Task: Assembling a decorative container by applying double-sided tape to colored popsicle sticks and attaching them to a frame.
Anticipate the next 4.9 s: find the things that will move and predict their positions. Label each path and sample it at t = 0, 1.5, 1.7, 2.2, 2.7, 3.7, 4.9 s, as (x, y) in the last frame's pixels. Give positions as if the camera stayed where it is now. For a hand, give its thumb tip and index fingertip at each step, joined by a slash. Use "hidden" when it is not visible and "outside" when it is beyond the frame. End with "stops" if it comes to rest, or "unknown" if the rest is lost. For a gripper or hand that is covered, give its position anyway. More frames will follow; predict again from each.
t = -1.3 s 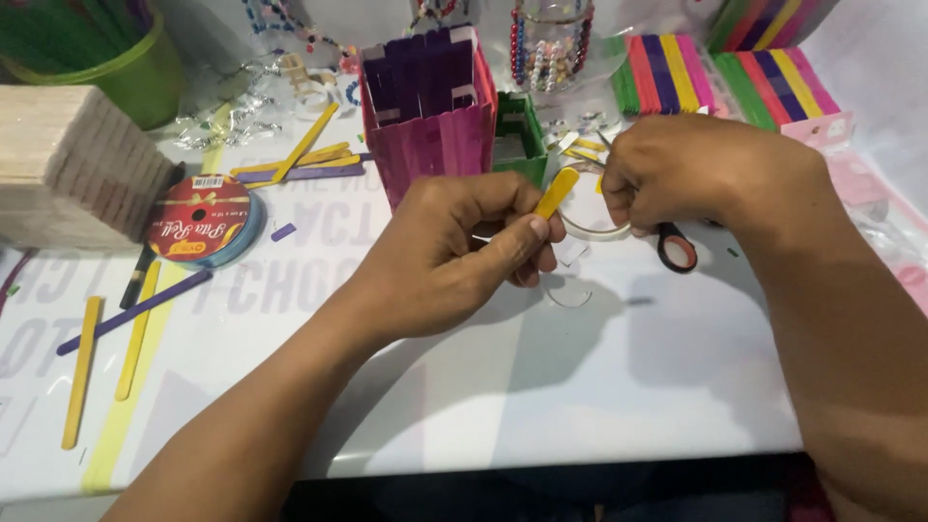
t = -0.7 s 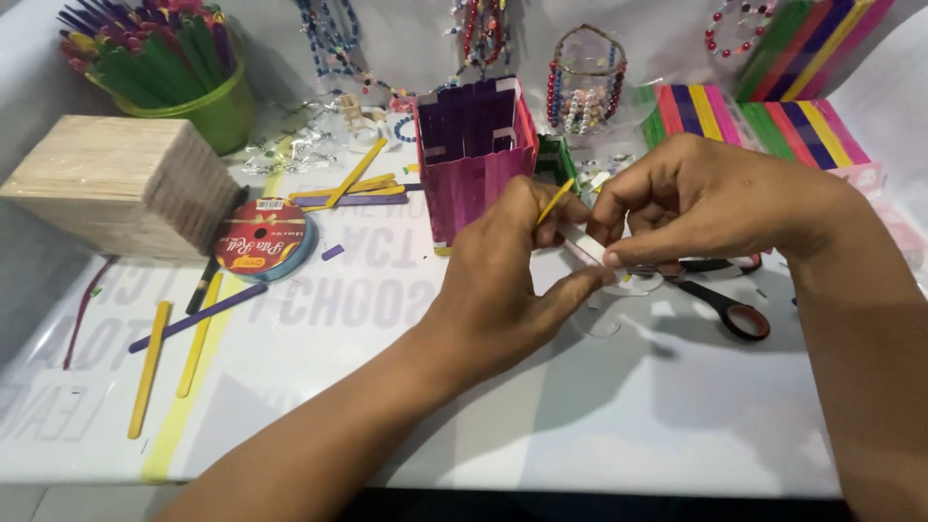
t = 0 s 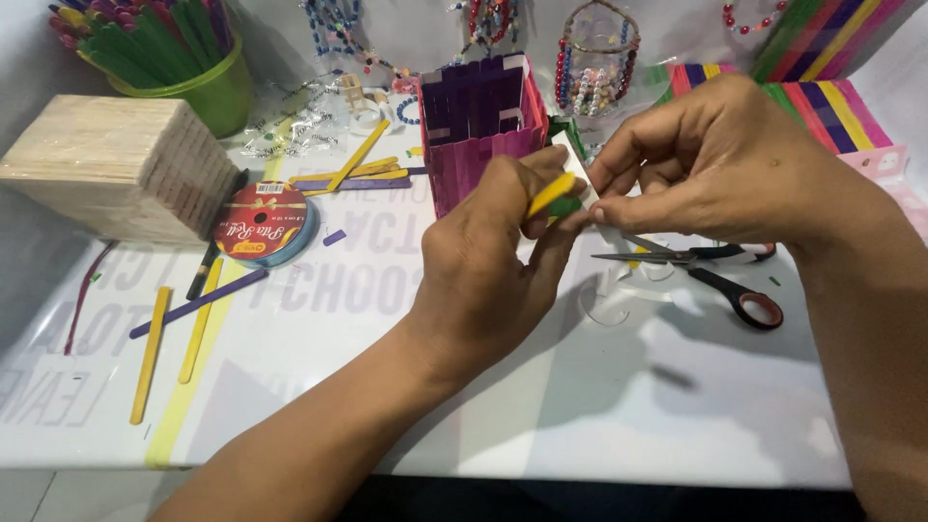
yellow popsicle stick: (545, 199) (406, 161) (411, 148) (383, 112) (359, 79) (591, 240) (532, 168)
roll of white double-sided tape: (602, 210) (554, 244) (539, 228) (535, 232) (522, 289) (666, 139) (654, 156)
left hand: (583, 212)/(538, 208) (508, 148)/(471, 158) (496, 134)/(472, 147) (375, 103)/(433, 83) (343, 55)/(333, 20) (590, 240)/(597, 238) (530, 172)/(536, 145)
right hand: (589, 220)/(595, 208) (515, 177)/(513, 186) (519, 176)/(519, 184) (502, 207)/(510, 216) (450, 285)/(458, 290) (604, 173)/(632, 109) (577, 138)/(595, 135)

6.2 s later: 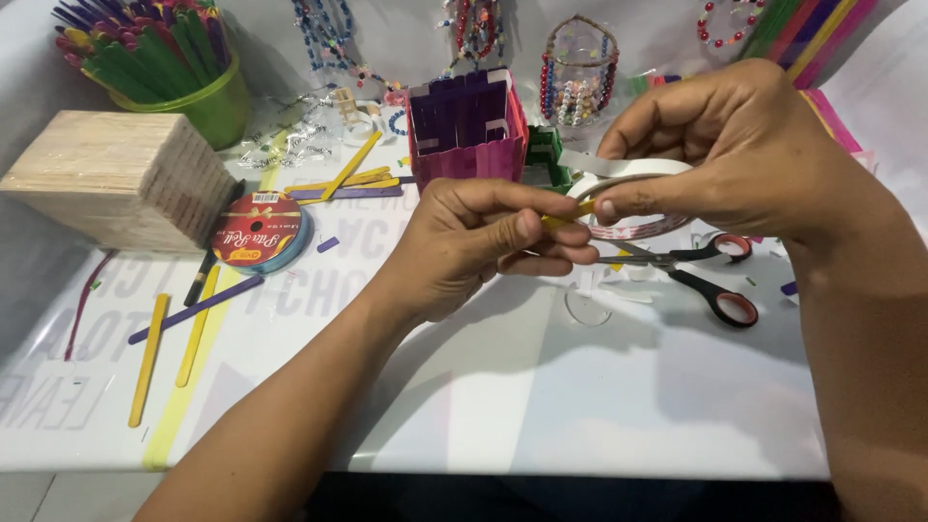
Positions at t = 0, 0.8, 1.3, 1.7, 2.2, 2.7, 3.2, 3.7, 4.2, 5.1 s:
yellow popsicle stick: (548, 222) (539, 182) (544, 196) (540, 198) (540, 200) (541, 199) (536, 200) (544, 179) (556, 182) (560, 166)
roll of white double-sided tape: (632, 199) (647, 203) (624, 221) (616, 226) (615, 222) (616, 220) (607, 219) (608, 214) (637, 231) (652, 219)
left hand: (537, 226)/(573, 206) (514, 186)/(545, 166) (526, 209)/(552, 175) (522, 207)/(550, 177) (528, 206)/(554, 180) (534, 202)/(558, 177) (531, 209)/(553, 175) (532, 198)/(535, 153) (523, 195)/(537, 172) (513, 185)/(524, 165)
right hand: (596, 218)/(602, 169) (580, 200)/(592, 202) (560, 212)/(572, 219) (557, 212)/(566, 216) (554, 205)/(567, 212) (551, 194)/(573, 202) (554, 185)/(576, 201) (554, 199)/(559, 195) (580, 216)/(555, 194) (599, 191)/(604, 207)

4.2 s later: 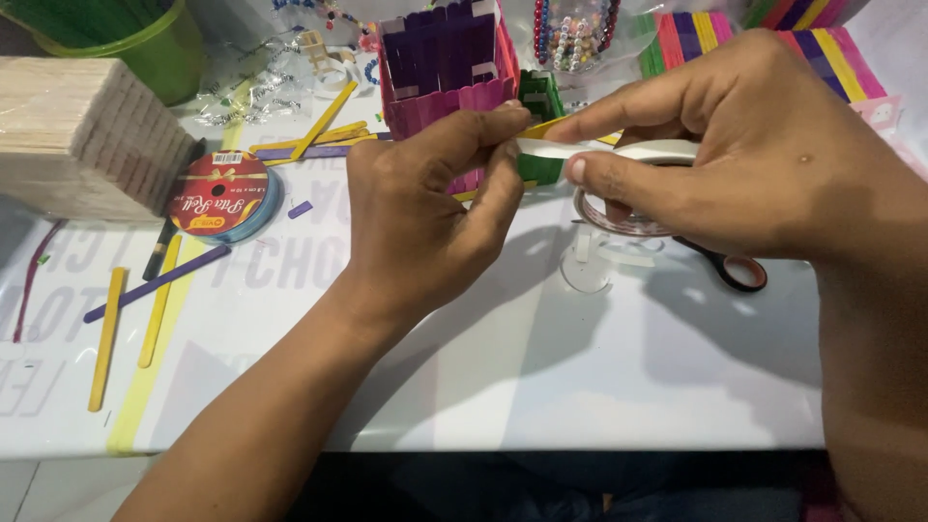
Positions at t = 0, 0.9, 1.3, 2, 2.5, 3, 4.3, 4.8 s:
yellow popsicle stick: (545, 129) (550, 109) (561, 96) (554, 96) (554, 106) (558, 164) (565, 233) (552, 221)
roll of white double-sided tape: (638, 186) (653, 174) (674, 123) (702, 105) (708, 106) (734, 153) (625, 197) (553, 218)
left hand: (506, 145)/(522, 117) (494, 132)/(507, 108) (490, 122)/(504, 97) (472, 114)/(503, 91) (483, 117)/(514, 97) (495, 175)/(537, 152) (577, 253)/(600, 175) (574, 234)/(579, 213)
right hand: (573, 170)/(544, 144) (595, 140)/(601, 159) (603, 94)/(616, 92) (625, 79)/(635, 82) (628, 81)/(638, 81) (646, 140)/(650, 133) (600, 199)/(573, 196) (703, 183)/(674, 148)

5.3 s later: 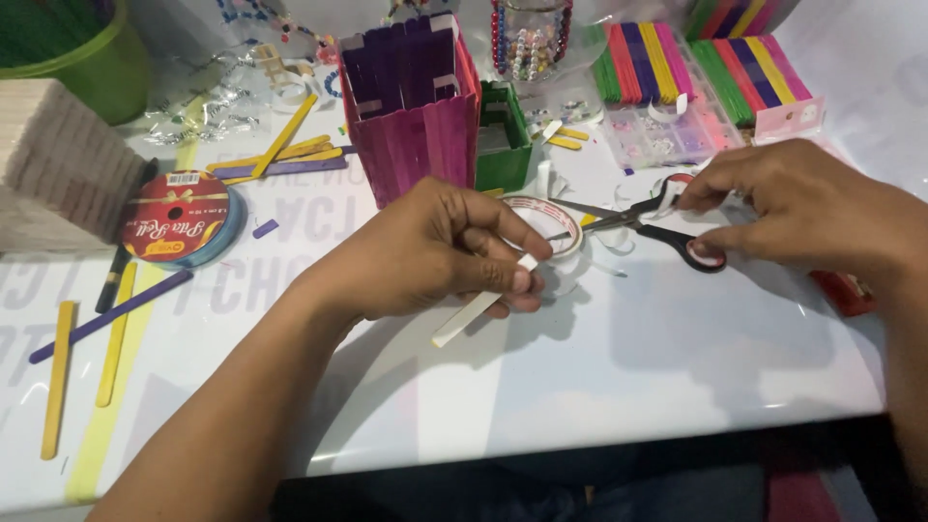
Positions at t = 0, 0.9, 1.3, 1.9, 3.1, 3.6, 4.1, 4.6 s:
yellow popsicle stick: (481, 303) (458, 325) (476, 313) (502, 296) (505, 295) (497, 302) (499, 307) (504, 299)
roll of white double-sided tape: (535, 231) (535, 231) (535, 231) (548, 190) (545, 207) (539, 213) stops
black and red scissors: (629, 219) (629, 219) (629, 221) (688, 227) (675, 312) (649, 309) (647, 312) (640, 312)
white strip of tape backing: (666, 200) (659, 52) (669, 62) stops
left hand: (529, 283)/(548, 263) (496, 329)/(528, 322) (522, 308)/(542, 286) (542, 300)/(569, 221) (547, 297)/(567, 232) (532, 301)/(552, 244) (537, 305)/(555, 246) (542, 299)/(559, 240)
right hand: (701, 248)/(686, 214) (706, 84)/(691, 53) (690, 257)/(666, 213) (749, 263)/(715, 240) (741, 388)/(674, 356) (703, 383)/(647, 336) (706, 378)/(644, 337) (688, 382)/(641, 333)

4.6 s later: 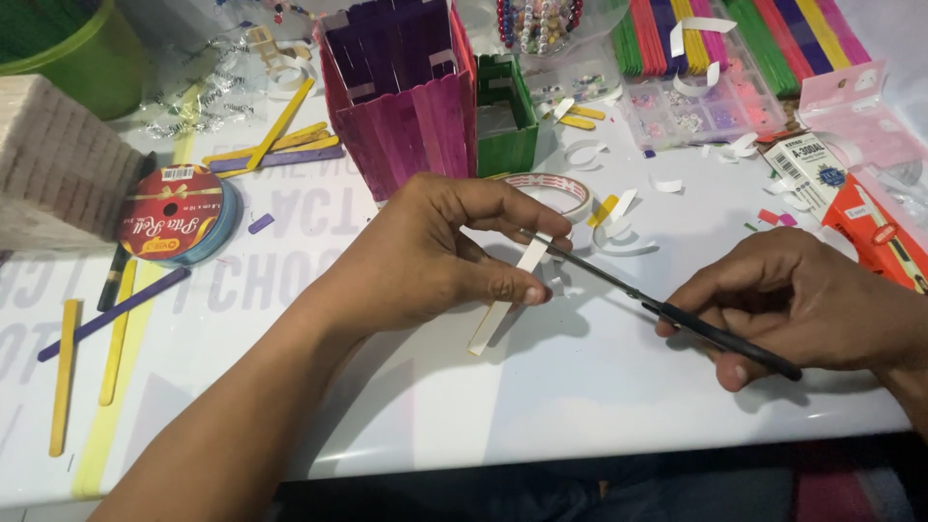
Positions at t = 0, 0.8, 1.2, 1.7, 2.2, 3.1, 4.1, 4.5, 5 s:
yellow popsicle stick: (506, 297) (512, 316) (487, 327) (463, 327) (454, 336) (511, 166) (492, 176) (434, 132) (509, 149)
roll of white double-sided tape: (539, 200) (541, 204) (521, 221) (521, 221) (516, 227) hidden hidden (637, 203) (637, 203)
black and red scissors: (660, 309) (666, 322) (712, 198) (686, 185) (712, 212) stops
left hand: (547, 299)/(567, 233) (545, 322)/(576, 223) (524, 327)/(551, 246) (494, 325)/(525, 264) (487, 336)/(528, 276) (514, 184)/(486, 180) (460, 132)/(466, 172) (328, 77)/(361, 94) (395, 131)/(453, 53)
right hand: (712, 385)/(661, 329) (711, 332)/(669, 346) (769, 246)/(769, 204) (772, 208)/(753, 205) (564, 272)/(554, 262) (537, 219)/(511, 163) (524, 213)/(533, 204) (587, 152)/(572, 154) (533, 206)/(524, 214)

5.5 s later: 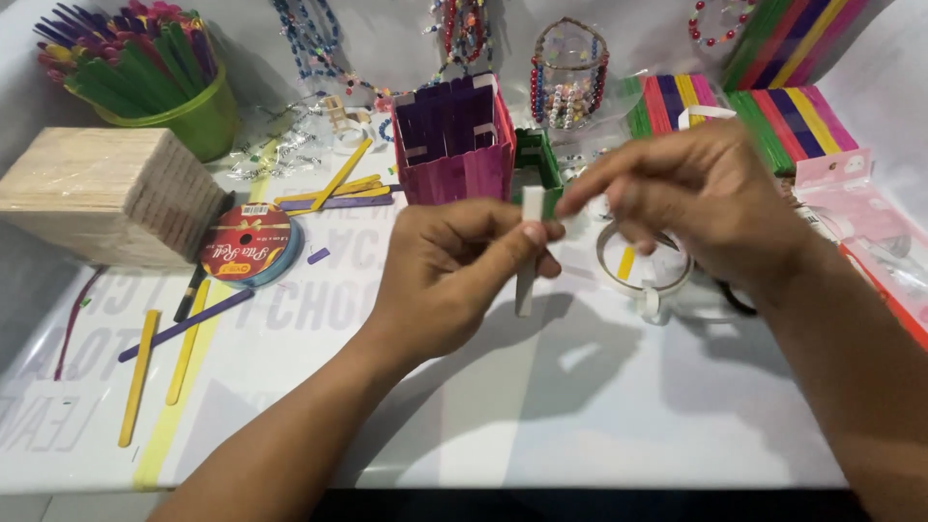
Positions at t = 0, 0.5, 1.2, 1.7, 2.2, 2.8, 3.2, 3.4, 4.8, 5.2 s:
yellow popsicle stick: (529, 251) (557, 243) (616, 265) (575, 244) (562, 266) (562, 261) (586, 240) (597, 190) (668, 161) (688, 148)
left hand: (540, 229)/(553, 253) (559, 250)/(564, 266) (512, 234)/(467, 155) (447, 265)/(364, 76) (446, 252)/(378, 85) (444, 256)/(377, 89) (427, 233)/(358, 72) (385, 173)/(304, 43) (23, 100)/(20, 77) (49, 86)/(39, 62)
right hand: (598, 217)/(571, 206) (548, 215)/(567, 228) (664, 242)/(672, 230) (602, 221)/(575, 181) (581, 241)/(561, 185) (585, 235)/(562, 187) (620, 213)/(588, 177) (632, 168)/(614, 139) (691, 141)/(687, 119) (708, 141)/(700, 111)

